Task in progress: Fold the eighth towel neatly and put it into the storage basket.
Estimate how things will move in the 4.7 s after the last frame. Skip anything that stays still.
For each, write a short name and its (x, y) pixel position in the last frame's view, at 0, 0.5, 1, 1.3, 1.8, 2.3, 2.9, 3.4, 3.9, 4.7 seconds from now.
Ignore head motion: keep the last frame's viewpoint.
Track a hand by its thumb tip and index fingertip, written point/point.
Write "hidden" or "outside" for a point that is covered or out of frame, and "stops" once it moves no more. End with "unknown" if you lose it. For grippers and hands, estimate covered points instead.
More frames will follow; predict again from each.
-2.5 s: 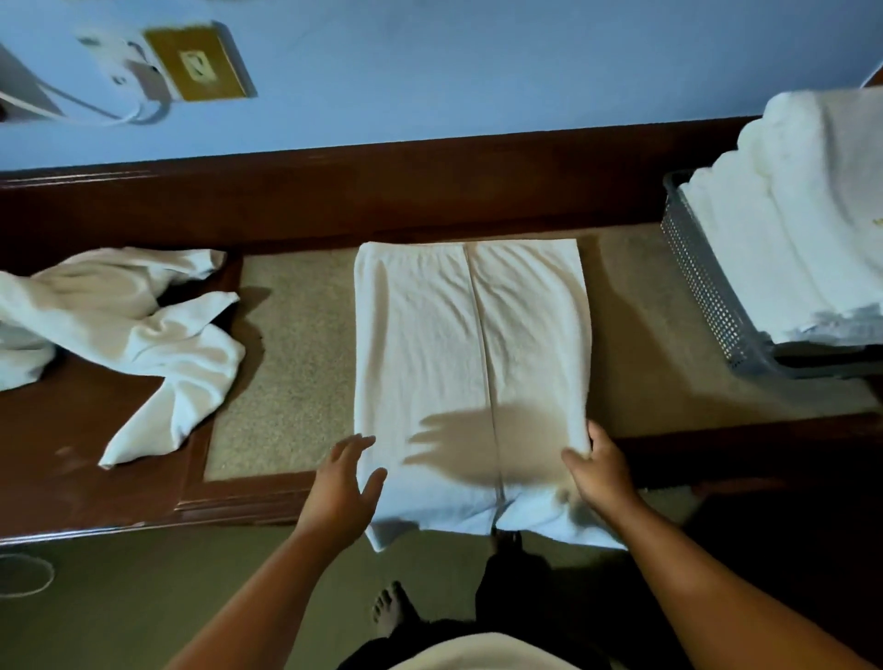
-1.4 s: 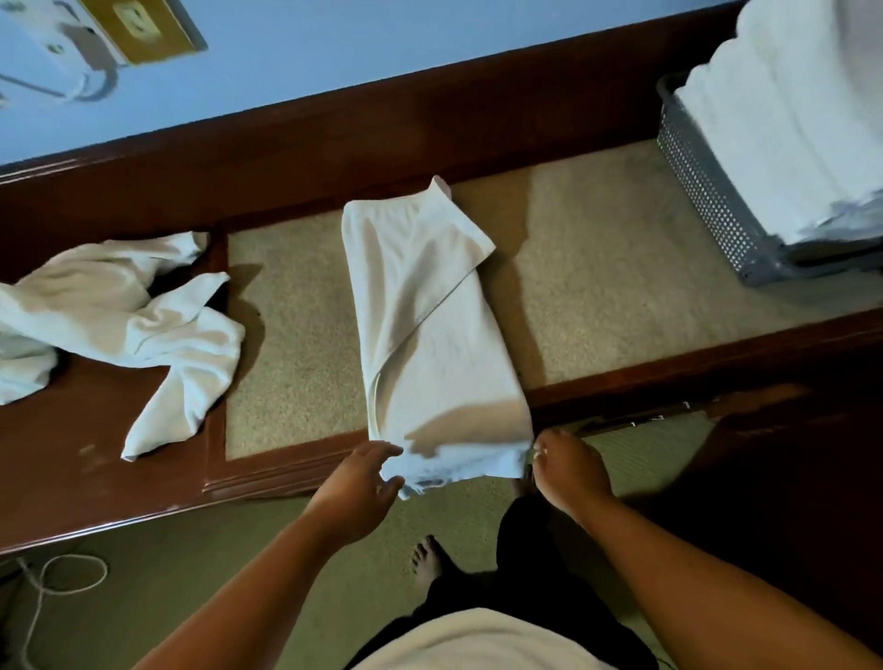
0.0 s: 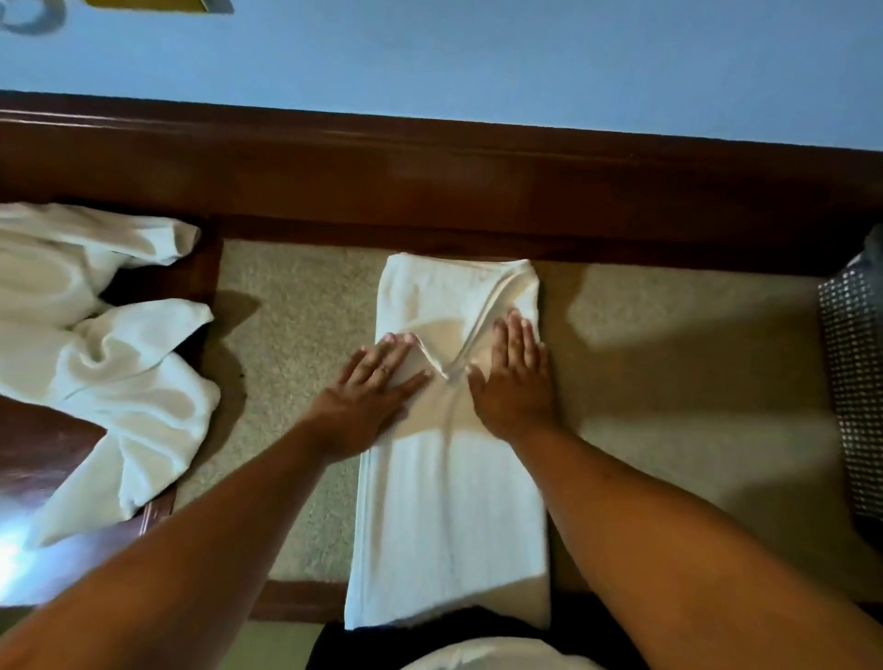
white hotel towel with gold lettering: (450, 442) (454, 423) (451, 445) (455, 468) (457, 462) (452, 624) outside outside outside (454, 463)
left hand: (401, 408)/(420, 370) (426, 290)/(420, 250) (387, 431)/(365, 390) (387, 581)/(347, 532) (404, 643)/(371, 628) outside outside outside outside (385, 362)/(377, 371)
right hand: (472, 367)/(503, 323) (517, 302)/(551, 269) (507, 449)/(521, 401) (542, 579)/(559, 540) (484, 654)/(501, 634) outside outside outside outside (529, 351)/(538, 347)

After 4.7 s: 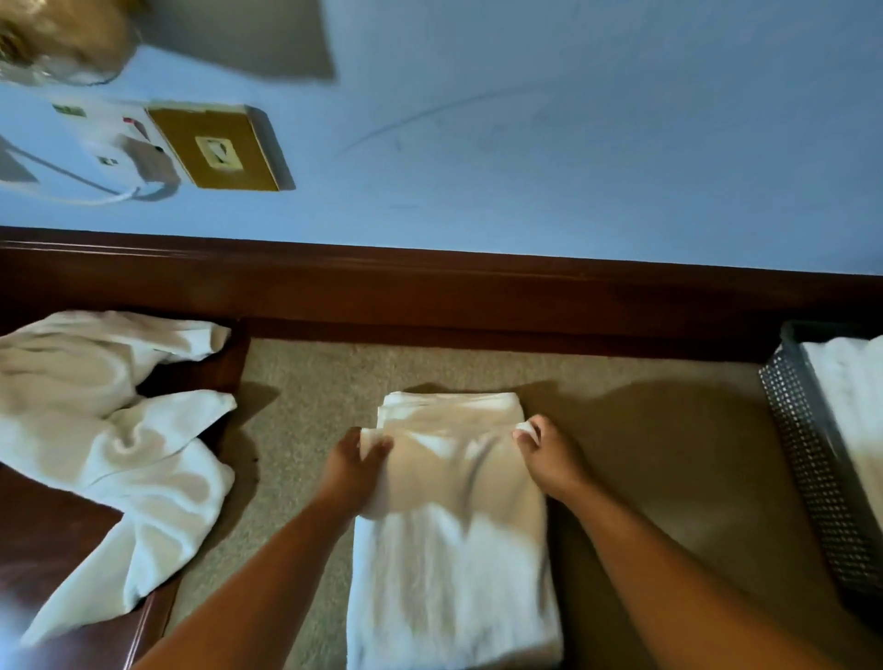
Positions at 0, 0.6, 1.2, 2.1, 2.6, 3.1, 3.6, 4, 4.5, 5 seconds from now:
white hotel towel with gold lettering: (453, 539) (455, 485) (439, 450) (386, 539) (382, 550) (605, 598) outside outside outside outside
left hand: (390, 441)/(382, 450) (410, 395)/(386, 402) (351, 460)/(344, 420) (334, 586)/(327, 587) (340, 603)/(338, 577) (542, 599)/(558, 574) unknown
right hand: (516, 430)/(524, 427) (502, 384)/(521, 394) (546, 441)/(537, 407) (463, 592)/(471, 594) (456, 591)/(463, 589) (714, 570)/(679, 545) unknown

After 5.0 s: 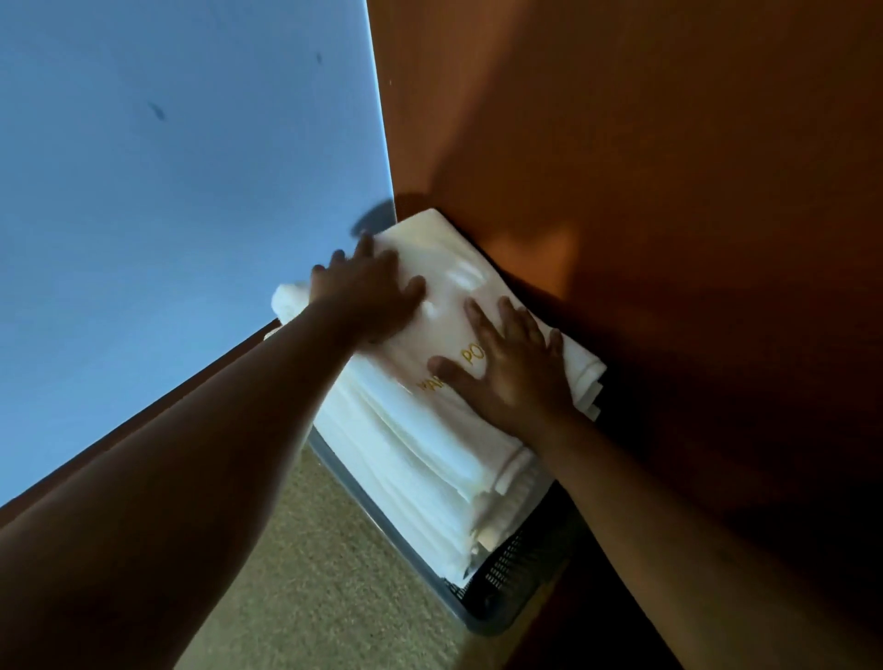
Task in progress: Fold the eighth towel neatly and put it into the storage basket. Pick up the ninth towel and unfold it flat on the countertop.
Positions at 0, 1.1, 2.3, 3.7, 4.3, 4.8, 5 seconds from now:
left hand: (425, 280)/(391, 245) (329, 320)/(318, 269) unknown
right hand: (438, 361)/(472, 298) (439, 471)/(480, 352) outside unknown

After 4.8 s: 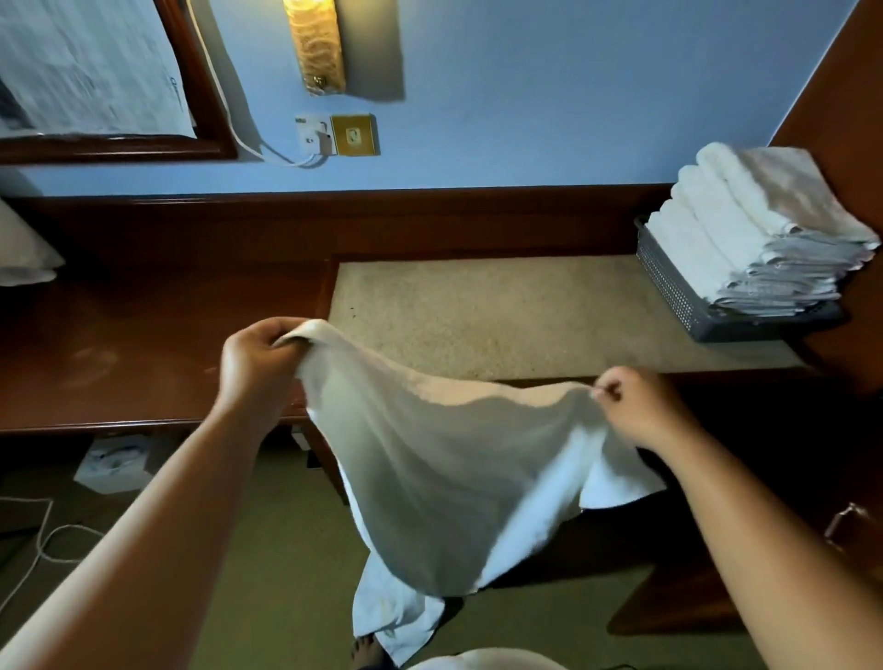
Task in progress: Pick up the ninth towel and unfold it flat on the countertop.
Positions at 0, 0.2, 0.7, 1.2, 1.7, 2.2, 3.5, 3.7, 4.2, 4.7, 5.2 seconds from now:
white towel: (448, 470) (434, 484) (454, 480) (489, 448) (441, 478) (476, 467) (467, 509) (497, 470) (458, 502) (457, 523) (452, 540)
left hand: (313, 343)/(323, 333) (445, 342)/(436, 345) (453, 321)/(464, 342) (464, 411)/(465, 415) (468, 378)/(485, 372) (479, 386)/(466, 383) (476, 398)/(490, 389) (422, 434)/(404, 437) (400, 373)/(394, 368) (460, 351)/(467, 344) (433, 332)/(442, 322)
right hand: (592, 397)/(599, 399) (447, 416)/(459, 364) (489, 354)/(482, 376) (584, 269)/(572, 285) (528, 395)/(511, 379) (517, 336)/(539, 363) (475, 419)/(467, 400) (587, 340)/(584, 352) (566, 424)/(553, 398) (494, 398)/(477, 377) (442, 399)/(433, 389)

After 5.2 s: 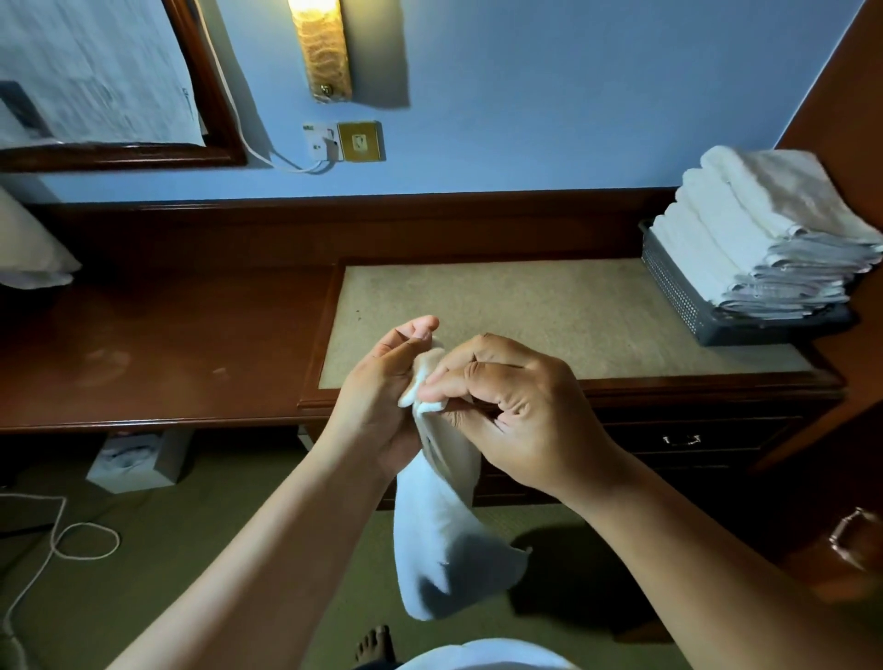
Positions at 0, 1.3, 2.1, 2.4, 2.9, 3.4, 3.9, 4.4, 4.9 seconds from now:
white towel: (444, 532) (478, 482) (441, 484) (423, 493) (448, 486) (499, 393) (539, 330) (571, 345) (575, 366)
left hand: (430, 330)/(438, 320) (468, 442)/(436, 468) (290, 501)/(277, 506) (275, 506)/(245, 499) (258, 503)/(251, 496) (305, 405)/(299, 393) (529, 319)/(528, 316) (565, 334)/(562, 334) (499, 428)/(490, 430)
right hand: (436, 394)/(427, 384) (506, 354)/(499, 351) (638, 331)/(630, 339) (642, 374)/(634, 374) (645, 396)/(648, 399) (606, 293)/(618, 294) (549, 294)/(549, 285) (578, 319)/(576, 308) (616, 273)/(623, 262)

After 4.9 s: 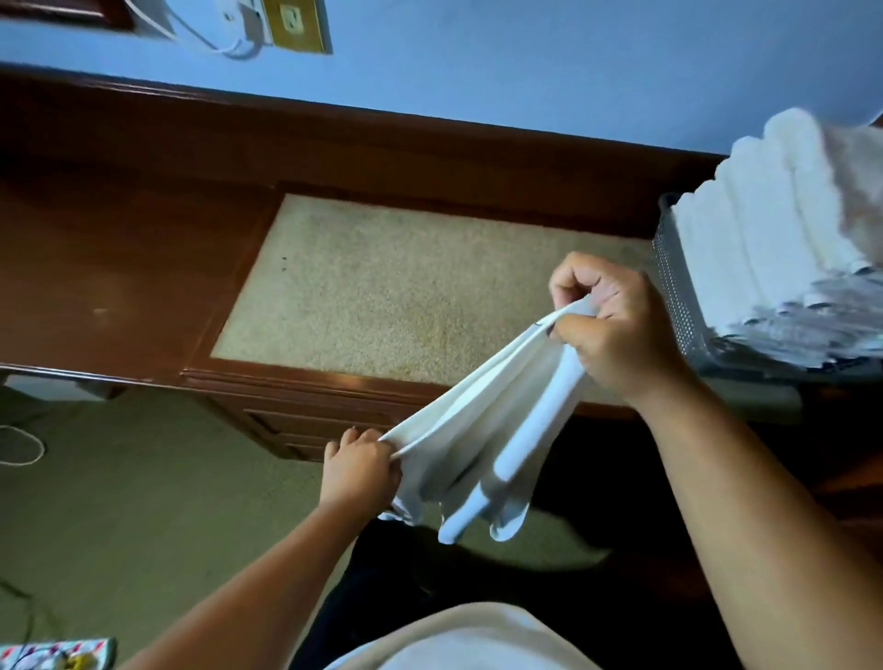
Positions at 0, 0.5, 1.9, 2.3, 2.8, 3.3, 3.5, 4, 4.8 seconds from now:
white towel: (490, 428) (470, 427) (418, 403) (426, 315) (425, 324) (419, 301) (419, 300) (396, 297) (435, 306)
left hand: (395, 464)/(389, 459) (226, 464)/(231, 468) (185, 359)/(192, 349) (225, 169)/(234, 150) unknown
right hand: (560, 331)/(571, 319) (651, 307)/(658, 298) (620, 341)/(618, 350) (633, 213)/(621, 212) (599, 203)/(607, 211) (575, 223)/(569, 222) (558, 251)/(578, 238) (573, 383)/(589, 391) (473, 390)/(465, 366)

